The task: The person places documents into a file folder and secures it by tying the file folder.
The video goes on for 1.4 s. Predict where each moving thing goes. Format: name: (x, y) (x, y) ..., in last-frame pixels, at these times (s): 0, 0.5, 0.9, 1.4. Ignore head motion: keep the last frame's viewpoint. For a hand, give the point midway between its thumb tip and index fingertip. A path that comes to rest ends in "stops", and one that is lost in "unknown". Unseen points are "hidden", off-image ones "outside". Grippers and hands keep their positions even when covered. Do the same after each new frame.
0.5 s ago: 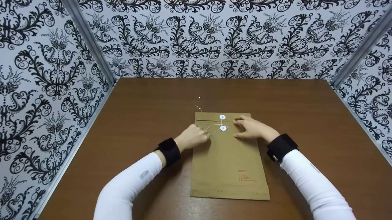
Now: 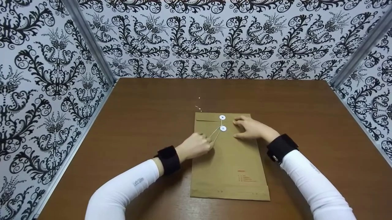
white closure string of the file folder: (216, 134) (220, 139) (222, 139) (223, 140)
left hand: (210, 147) (217, 155) (221, 157) (223, 157)

